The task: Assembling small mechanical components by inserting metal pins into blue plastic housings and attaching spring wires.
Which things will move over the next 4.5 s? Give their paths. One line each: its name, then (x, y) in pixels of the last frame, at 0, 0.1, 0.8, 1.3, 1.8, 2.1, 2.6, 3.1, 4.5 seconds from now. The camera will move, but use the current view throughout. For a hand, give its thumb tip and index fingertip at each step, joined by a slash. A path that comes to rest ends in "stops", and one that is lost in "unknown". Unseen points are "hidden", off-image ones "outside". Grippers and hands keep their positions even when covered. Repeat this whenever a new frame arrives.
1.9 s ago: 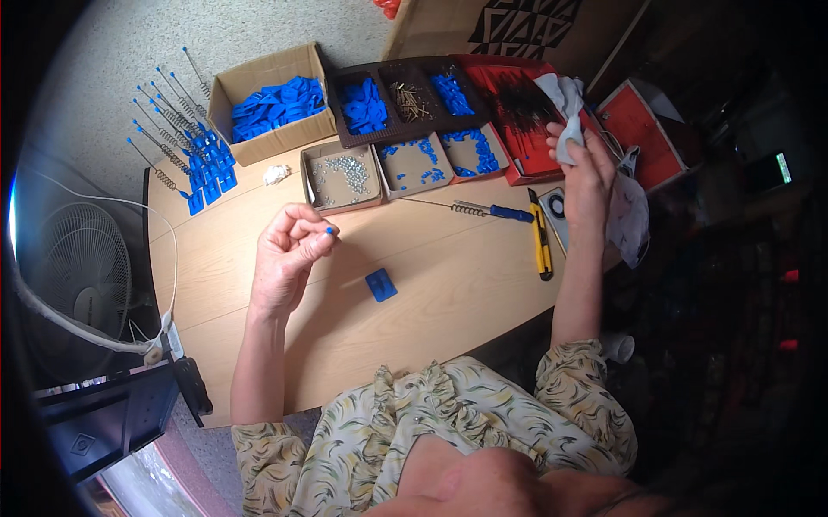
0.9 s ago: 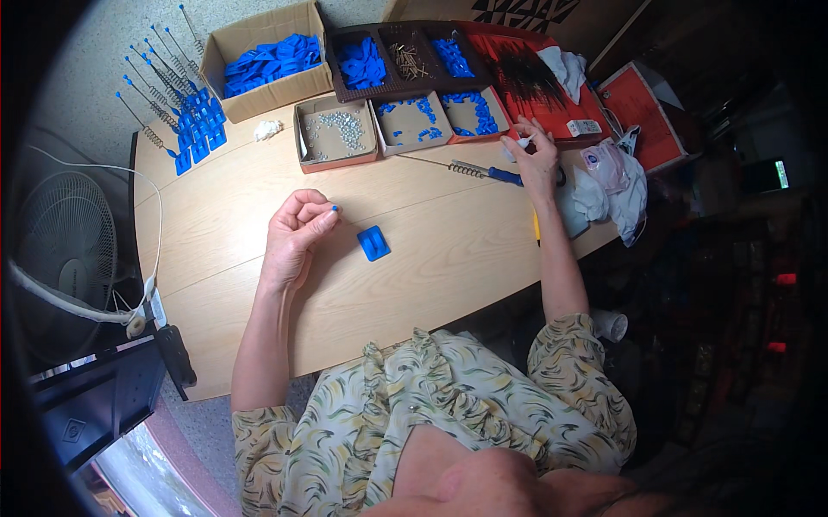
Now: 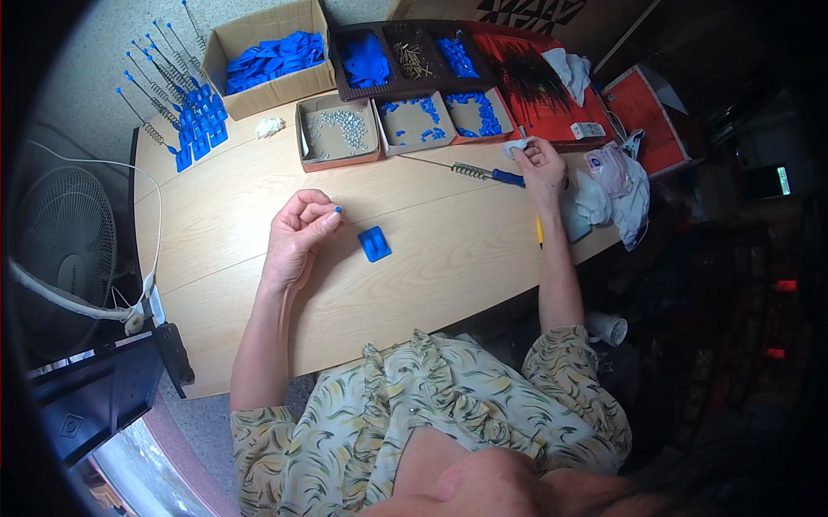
metal rod with coiled spring: (470, 171) (470, 171) (467, 179) (465, 211) (468, 172) (454, 160) (474, 157) (444, 147) (419, 169)
right hand: (515, 151)/(521, 141) (510, 144)/(518, 137) (466, 182)/(471, 172) (478, 210)/(459, 177) (454, 187)/(451, 164) (436, 170)/(437, 161) (447, 163)/(435, 155) (407, 162)/(400, 157) (375, 192)/(379, 176)

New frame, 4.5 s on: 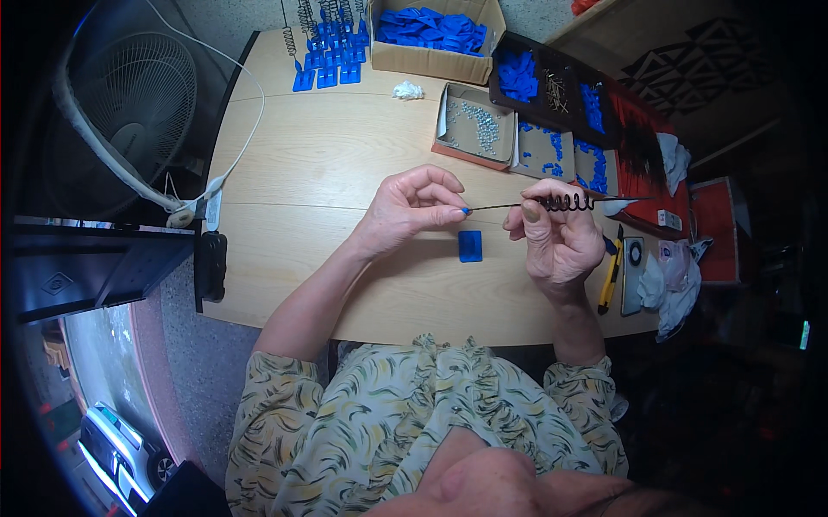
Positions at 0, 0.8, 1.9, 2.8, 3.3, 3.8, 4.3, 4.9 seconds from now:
small blue plastic cap: (464, 211) (488, 180) (488, 179) (489, 179) (488, 180) (487, 180) (486, 180) hidden
metal rod with coiled spring: (564, 203) (521, 151) (509, 150) (511, 151) (512, 151) (512, 151) (511, 149) (500, 153)
crumpled white tissue: (408, 90) (408, 90) (452, 180) (467, 181) (481, 180) (485, 185) (441, 155) hidden
left hand: (457, 213)/(457, 192) (429, 187)/(429, 190) (442, 182)/(440, 175) (456, 187)/(452, 179) (470, 185)/(468, 175) (472, 192)/(468, 183) (433, 161)/(428, 154) (432, 150)/(422, 114)
right hand: (520, 205)/(526, 192) (503, 157)/(509, 157) (498, 158)/(501, 154) (497, 158)/(503, 155) (498, 159)/(503, 156) (494, 161)/(506, 156) stops

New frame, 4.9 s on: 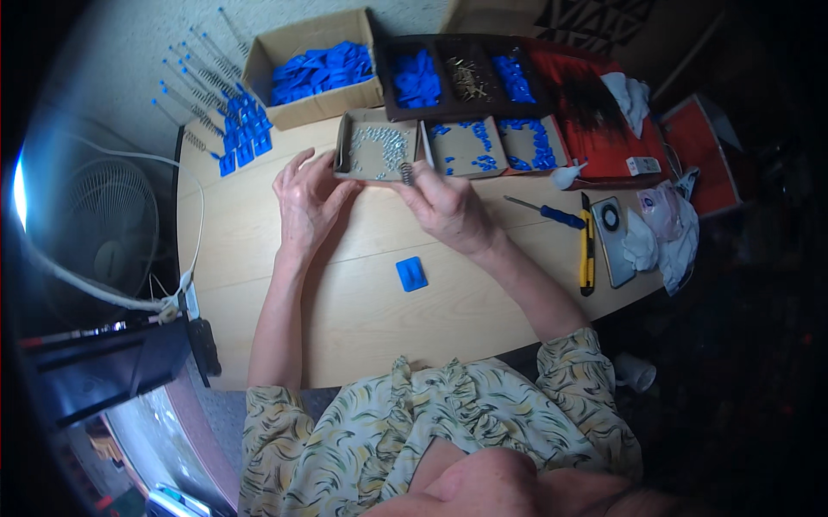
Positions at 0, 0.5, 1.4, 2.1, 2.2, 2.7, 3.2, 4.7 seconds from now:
small blue plastic cap: hidden hidden (361, 234) (352, 234) (343, 236) (414, 199) stops
metal rod with coiled spring: (408, 173) (409, 165) (387, 203) (351, 173) (363, 171) (440, 153) (439, 152) (431, 148)
left hand: (355, 188)/(333, 157) (369, 188)/(346, 166) (369, 243)/(372, 226) (360, 237)/(364, 225) (365, 235)/(368, 220) (352, 217)/(352, 212) (358, 213)/(349, 193) (372, 200)/(351, 163)
right hand: (401, 185)/(412, 179) (402, 180)/(415, 174) (356, 223)/(369, 206) (334, 208)/(347, 191) (347, 202)/(359, 187) (426, 166)/(433, 167) (423, 165)/(435, 169) (418, 164)/(428, 162)

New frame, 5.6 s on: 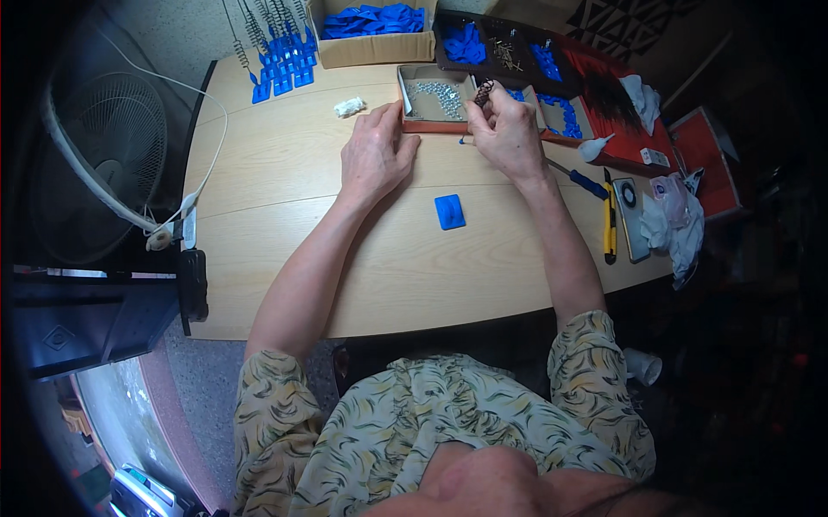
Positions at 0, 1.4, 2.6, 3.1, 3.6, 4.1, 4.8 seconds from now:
small blue plastic cap: (462, 141) hidden (462, 154) (460, 140) (458, 145) (445, 117) (430, 124)
metal rod with coiled spring: (483, 94) (472, 104) (475, 110) (478, 96) (483, 101) (542, 154) (468, 214)
left hand: (417, 138)/(401, 104) (131, 192)/(444, 318) unknown
right hand: (469, 107)/(479, 106) (463, 112)/(469, 105) (465, 115)/(475, 119) (465, 107)/(477, 109) (466, 112)/(480, 116) (505, 151)/(515, 136) (476, 180)/(462, 189)

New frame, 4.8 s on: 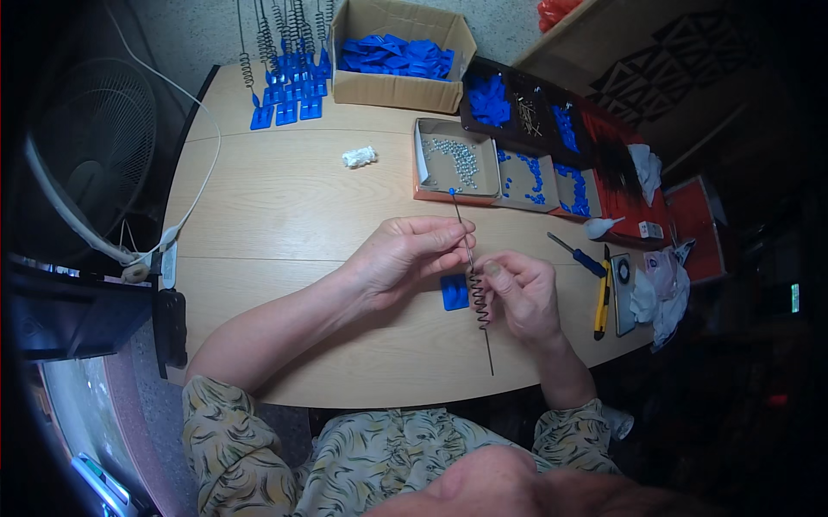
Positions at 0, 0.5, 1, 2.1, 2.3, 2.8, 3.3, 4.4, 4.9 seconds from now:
small blue plastic cap: (452, 191) (451, 198) (488, 233) (469, 261) (470, 258) (476, 256) (494, 223) (498, 225) (489, 226)
metal rod with coiled spring: (479, 297) (468, 304) (601, 249) (574, 247) (564, 248) (544, 267) (543, 190) (518, 189) (515, 180)
left hand: (456, 226)/(469, 229) (452, 229)/(461, 235) (447, 232)/(454, 237) (457, 267)/(461, 261) (457, 264)/(462, 259) (459, 260)/(463, 251) (420, 212)/(425, 204) (400, 197)/(404, 197) (498, 318)/(527, 320)
right hand: (493, 263)/(474, 268) (480, 283)/(470, 269) (572, 243)/(560, 235) (541, 249)/(540, 241) (534, 254)/(541, 236) (516, 268)/(538, 250) (520, 197)/(534, 209) (502, 197)/(518, 201) (497, 187)/(513, 196)

